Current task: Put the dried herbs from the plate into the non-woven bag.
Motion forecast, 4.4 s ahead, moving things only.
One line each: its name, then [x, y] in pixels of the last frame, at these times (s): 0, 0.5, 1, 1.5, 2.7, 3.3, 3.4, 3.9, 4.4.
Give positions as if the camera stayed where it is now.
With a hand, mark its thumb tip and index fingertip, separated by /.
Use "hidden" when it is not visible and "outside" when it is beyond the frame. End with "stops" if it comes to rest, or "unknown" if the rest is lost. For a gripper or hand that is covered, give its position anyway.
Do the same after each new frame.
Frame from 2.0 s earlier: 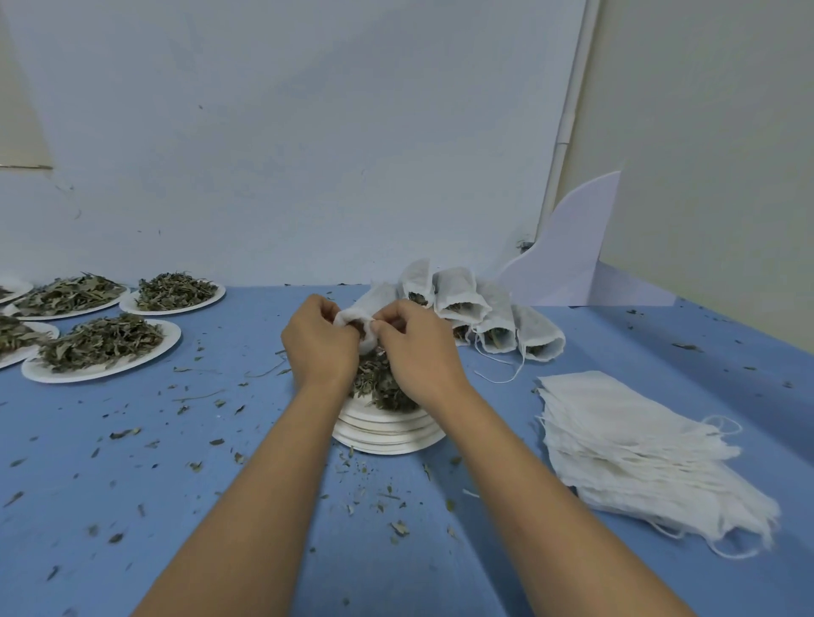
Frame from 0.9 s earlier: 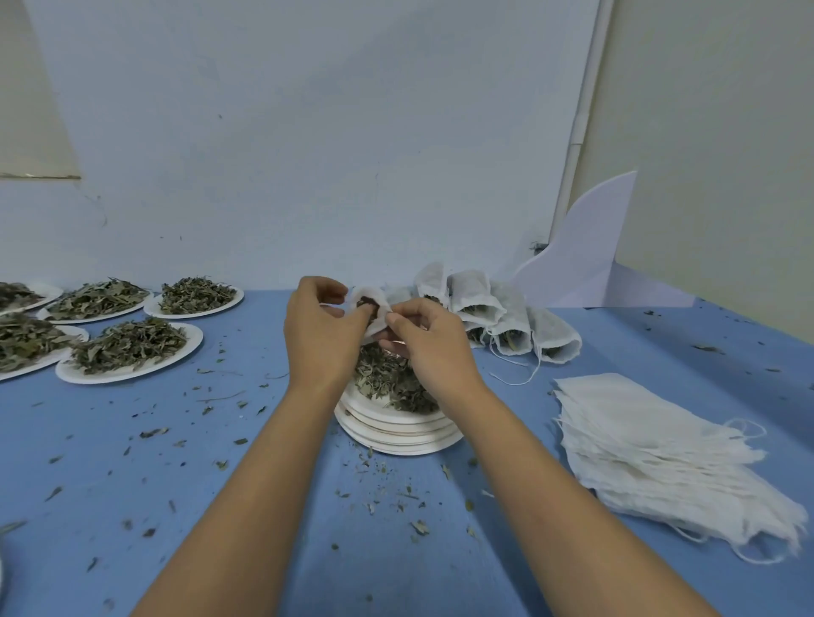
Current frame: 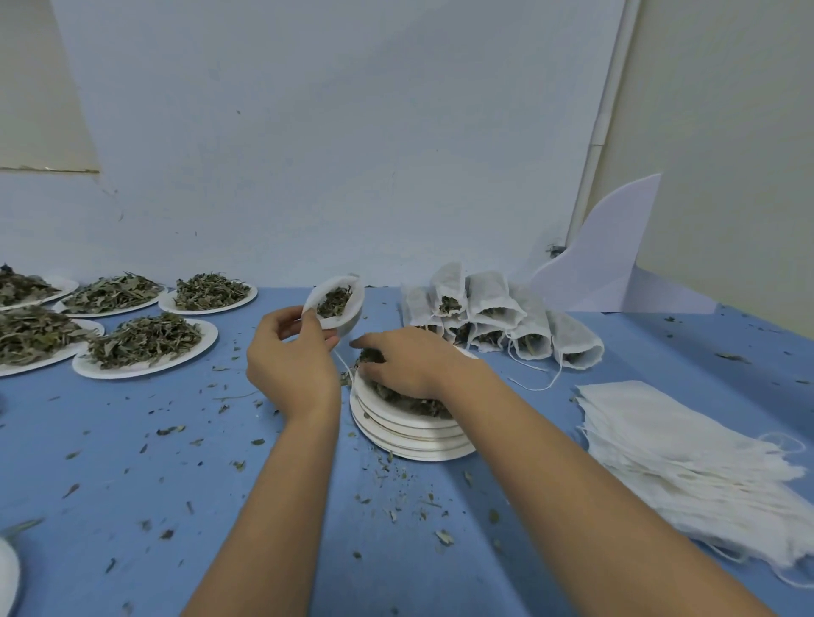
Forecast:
white non-woven drawstring bag: [336, 303] [334, 303] [345, 306] [353, 312] [401, 331] [375, 346] [369, 344] [370, 341] [378, 335]
bunch of dried herbs: [404, 392] [405, 395] [407, 391] [405, 372] [442, 377] [449, 387] stops
left hand: [302, 311]/[303, 307] [299, 309]/[302, 307] [310, 311]/[312, 308] [319, 315]/[319, 312] [404, 322]/[407, 328] [459, 379]/[437, 345] [445, 363]/[426, 345] [432, 356]/[423, 339] [423, 355]/[411, 315]
right hand: [361, 362]/[350, 340] [370, 351]/[370, 347] [398, 348]/[387, 328] [399, 373]/[411, 378] [420, 344]/[414, 331] [443, 348]/[428, 354] [440, 344]/[425, 349] [438, 308]/[409, 327] [445, 311]/[438, 311]

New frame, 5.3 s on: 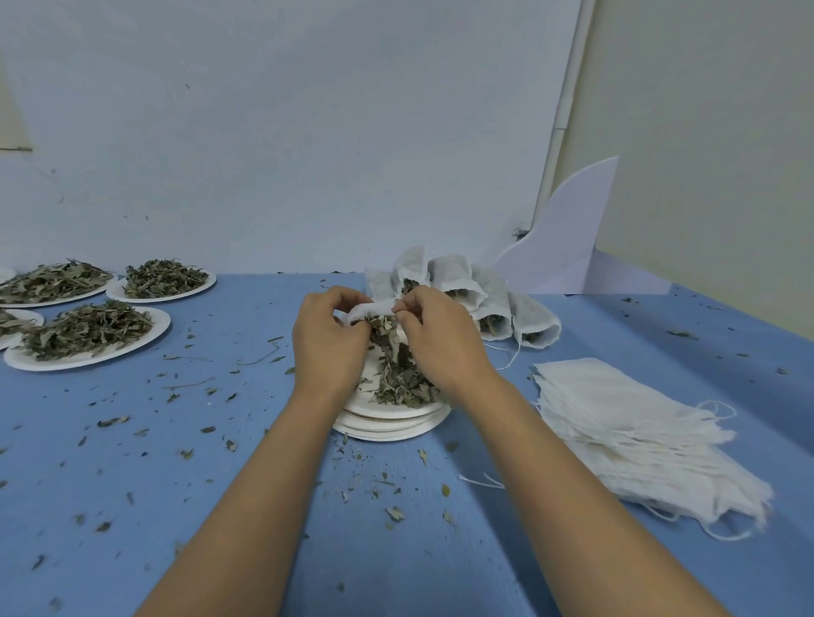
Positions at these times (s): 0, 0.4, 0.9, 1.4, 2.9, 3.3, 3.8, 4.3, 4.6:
white non-woven drawstring bag: [369, 314] [378, 310] [373, 313] [377, 314] [359, 310] [354, 307] [331, 303] [307, 305] [307, 307]
bunch of dried herbs: [398, 371] [398, 371] [398, 371] [398, 371] [398, 371] [398, 371] [374, 371] [378, 363] [363, 363]
left hand: [355, 318]/[369, 298] [363, 314]/[379, 297] [385, 312]/[368, 307] [372, 306]/[370, 300] [329, 308]/[333, 305] [323, 300]/[328, 302] [295, 302]/[298, 296] [274, 299]/[274, 292] [276, 301]/[273, 294]
right hand: [399, 307]/[394, 309] [411, 306]/[402, 311] [403, 312]/[390, 315] [409, 318]/[396, 321] [388, 313]/[379, 305] [373, 315]/[363, 315] [350, 373]/[345, 364] [348, 319]/[350, 304] [326, 370]/[328, 344]

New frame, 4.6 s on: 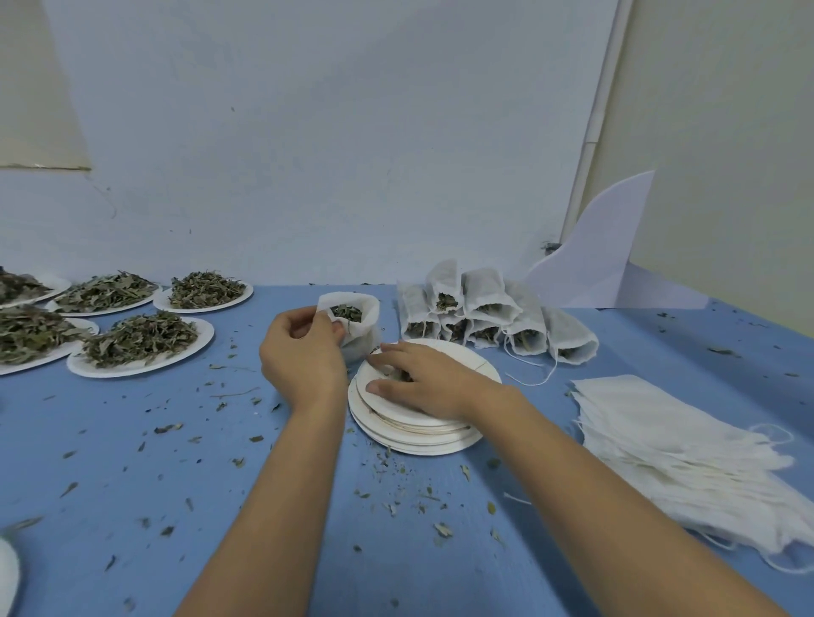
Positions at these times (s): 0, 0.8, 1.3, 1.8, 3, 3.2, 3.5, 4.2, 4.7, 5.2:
white non-woven drawstring bag: [351, 321] [358, 326] [359, 327] [361, 328] [385, 338] [381, 340] [368, 350] [425, 329] [416, 334] [371, 336]
bunch of dried herbs: [404, 377] [428, 385] [416, 377] [412, 382] [433, 360] [433, 368] [425, 378] [428, 357] [421, 388] [421, 388]
left hand: [321, 315]/[320, 308] [325, 318]/[325, 310] [328, 322]/[330, 311] [330, 325]/[330, 313] [418, 344]/[423, 345] [423, 354]/[426, 344] [430, 363]/[416, 349] [439, 345]/[419, 340] [393, 340]/[394, 342] [338, 336]/[342, 335]
right hand: [367, 382]/[366, 356] [428, 392]/[402, 346] [409, 399]/[415, 320] [414, 406]/[389, 375] [425, 347]/[424, 335] [427, 344]/[416, 342] [422, 346]/[402, 349] [437, 316]/[427, 315] [430, 341]/[431, 352] [428, 351]/[416, 327]

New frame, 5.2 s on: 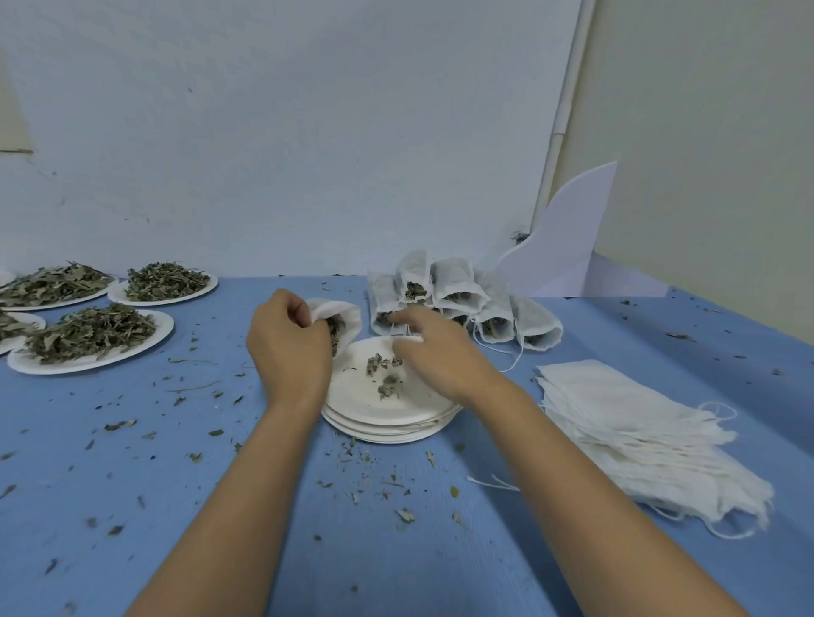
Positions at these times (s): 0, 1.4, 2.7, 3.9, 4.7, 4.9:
white non-woven drawstring bag: [336, 326] [350, 323] [369, 324] [373, 322] [367, 328] [370, 322]
bunch of dried herbs: [385, 377] [390, 369] [379, 329] hidden hidden hidden
left hand: [302, 326]/[305, 324] [331, 306]/[325, 316] [361, 310]/[357, 311] [380, 325]/[362, 339] [330, 333]/[329, 330] [340, 322]/[343, 309]
right hand: [395, 340]/[383, 316] [380, 370]/[384, 360] [382, 327]/[376, 319] [391, 314]/[378, 307] [395, 331]/[401, 322] [399, 316]/[393, 306]

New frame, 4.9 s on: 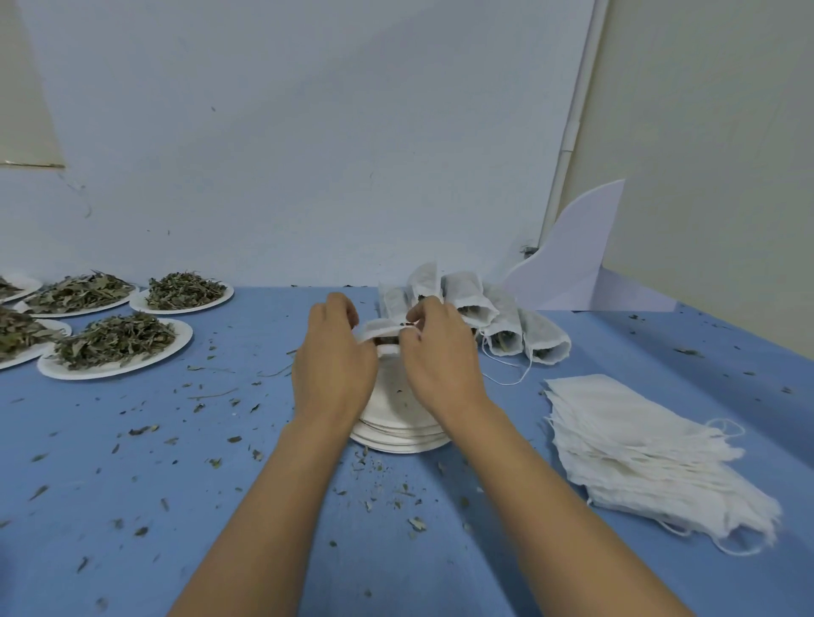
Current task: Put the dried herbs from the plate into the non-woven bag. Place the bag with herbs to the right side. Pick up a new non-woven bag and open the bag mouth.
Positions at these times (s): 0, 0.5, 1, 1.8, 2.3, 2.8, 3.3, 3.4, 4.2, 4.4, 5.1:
white non-woven drawstring bag: [383, 335] [435, 237] [448, 265] stops
white non-woven drawstring bag: [630, 412] [630, 412] [630, 412] [626, 412] [542, 354] [385, 319] [373, 310] [387, 317] [401, 330] [406, 333] [410, 330]
left hand: [354, 334]/[357, 322] [415, 246]/[421, 224] [422, 282]/[426, 261] [528, 387]/[508, 370] [518, 340]/[522, 338] [332, 319]/[322, 312] [405, 322]/[412, 296] [395, 324]/[399, 313] [387, 340]/[386, 331] [380, 338]/[374, 321] [403, 332]/[394, 333]
right hand: [411, 329]/[405, 319] [468, 253]/[451, 218] [450, 283]/[452, 253] [572, 359]/[563, 363] [574, 343]/[576, 320] [444, 319]/[442, 315] [411, 312]/[401, 306] [412, 312]/[398, 310] [402, 342]/[402, 321] [431, 342]/[433, 324] [427, 329]/[431, 328]

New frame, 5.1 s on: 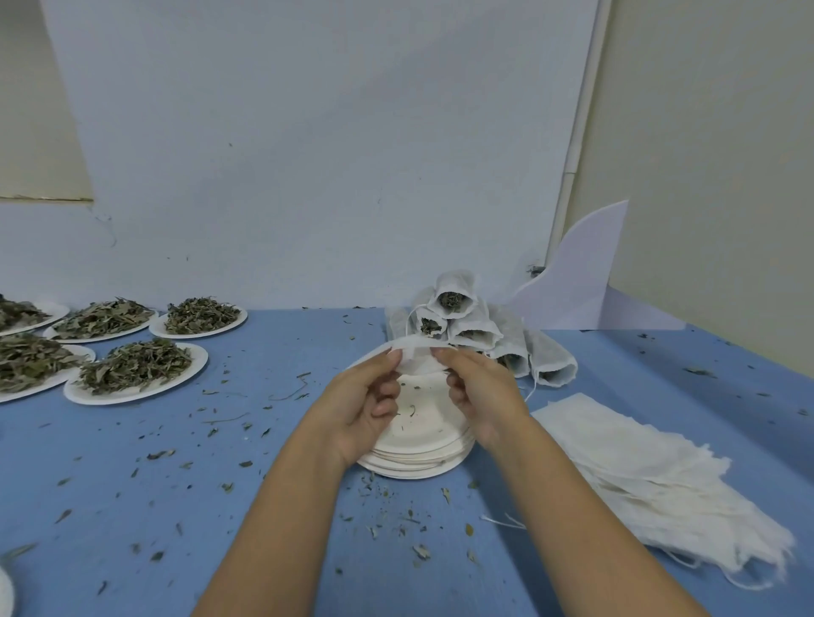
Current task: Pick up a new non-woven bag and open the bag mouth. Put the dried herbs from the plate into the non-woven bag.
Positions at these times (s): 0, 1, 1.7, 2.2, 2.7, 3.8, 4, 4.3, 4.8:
white non-woven drawstring bag: [415, 356] [397, 356] [362, 341] [117, 305] [114, 328] [307, 312] [341, 329] [347, 342] [342, 329]
paper plate of dried herbs: [136, 369] [136, 369] [136, 369] [136, 369] [154, 371] [364, 367] [405, 396] [407, 405] [400, 403]
left hand: [408, 358]/[399, 360] [401, 360]/[394, 355] [322, 340]/[329, 314] [68, 330]/[88, 332] [67, 347]/[82, 352] [263, 329]/[279, 326] [300, 348]/[312, 347] [309, 363]/[319, 356] [300, 353]/[315, 351]
right hand: [431, 354]/[435, 354] [409, 349]/[415, 364] [381, 352]/[369, 315] [202, 366]/[186, 360] [199, 390]/[191, 387] [434, 357]/[431, 364] [475, 376]/[485, 389] [476, 372]/[467, 367] [456, 355]/[463, 337]

